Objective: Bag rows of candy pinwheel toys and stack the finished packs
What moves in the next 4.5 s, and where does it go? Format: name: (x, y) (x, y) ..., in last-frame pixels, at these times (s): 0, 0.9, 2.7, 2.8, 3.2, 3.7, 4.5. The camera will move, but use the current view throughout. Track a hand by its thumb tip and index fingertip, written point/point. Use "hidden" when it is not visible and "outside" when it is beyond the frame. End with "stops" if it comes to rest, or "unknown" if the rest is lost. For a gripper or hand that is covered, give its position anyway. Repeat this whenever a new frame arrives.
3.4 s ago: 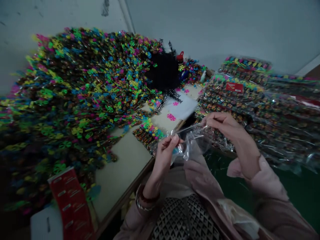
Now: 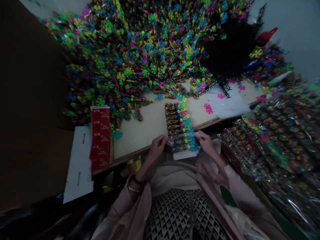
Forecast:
clear plastic bag: (183, 145) (174, 109) (180, 116) (180, 117) (185, 116) (186, 112) (182, 115)
row of candy pinwheel toys: (179, 125) (174, 109) (175, 120) stops
white cardboard strip: (185, 154) (177, 62) hidden (259, 64) (217, 69) stops
left hand: (168, 138)/(167, 144) (157, 89)/(159, 97) (190, 93)/(184, 97) (194, 98)/(187, 100) (197, 104)/(194, 101) (206, 91)/(203, 96) (199, 86)/(196, 90)
right hand: (197, 134)/(196, 139) (198, 77)/(193, 78) unknown

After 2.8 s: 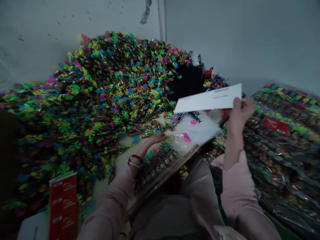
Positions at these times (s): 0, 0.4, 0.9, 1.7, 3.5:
white cardboard strip: (209, 100) (183, 106) stops
left hand: (169, 137)/(163, 140) (174, 139)/(171, 137) (176, 130)/(176, 133) (169, 127)/(169, 129) (155, 127)/(157, 128)
right hand: (232, 98)/(230, 98) (189, 135)/(188, 132) (178, 133)/(177, 131) (288, 185)/(263, 172) (178, 139)/(180, 139)

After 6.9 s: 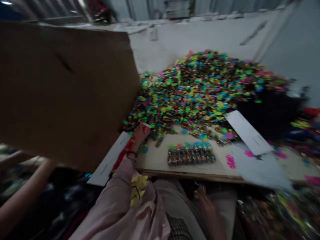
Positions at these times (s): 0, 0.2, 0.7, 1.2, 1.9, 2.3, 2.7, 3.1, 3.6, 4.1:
strip of red sticker labels: (127, 148) (121, 152) (136, 143) (133, 142) (129, 140) (193, 166) (199, 182) (196, 194) (213, 192) (212, 192)
left hand: (155, 135)/(154, 129) (148, 132)/(144, 125) (136, 151)/(128, 143) unknown
right hand: (205, 204)/(194, 194) (200, 202)/(189, 194) (181, 188)/(175, 184) (221, 137)/(222, 135) (177, 141)/(178, 136) (199, 165)/(201, 165) (204, 184)/(208, 174) (201, 179)/(195, 171) (213, 181)/(213, 182) (210, 180)/(210, 183)

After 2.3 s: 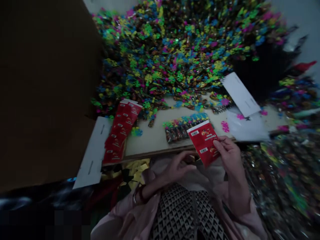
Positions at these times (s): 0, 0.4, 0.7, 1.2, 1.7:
strip of red sticker labels: (205, 143) (214, 157) (219, 171) (236, 165) (231, 164)
left hand: (199, 169)/(199, 155) (213, 156)/(210, 156) (220, 161)/(218, 160) (226, 167)/(218, 164) (225, 179)/(217, 175)
right hand: (214, 142)/(213, 140) (222, 159)/(226, 149) (224, 158)/(217, 151) (235, 156)/(232, 156) (230, 155)/(227, 157)

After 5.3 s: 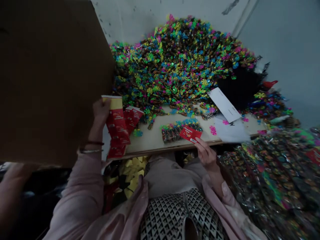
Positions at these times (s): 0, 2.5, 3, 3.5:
clear plastic bag: (178, 133) outside outside outside
row of candy pinwheel toys: (178, 133) outside outside outside
single red sticker label: (190, 134) outside outside hidden
right hand: (199, 148)/(194, 143) outside outside outside

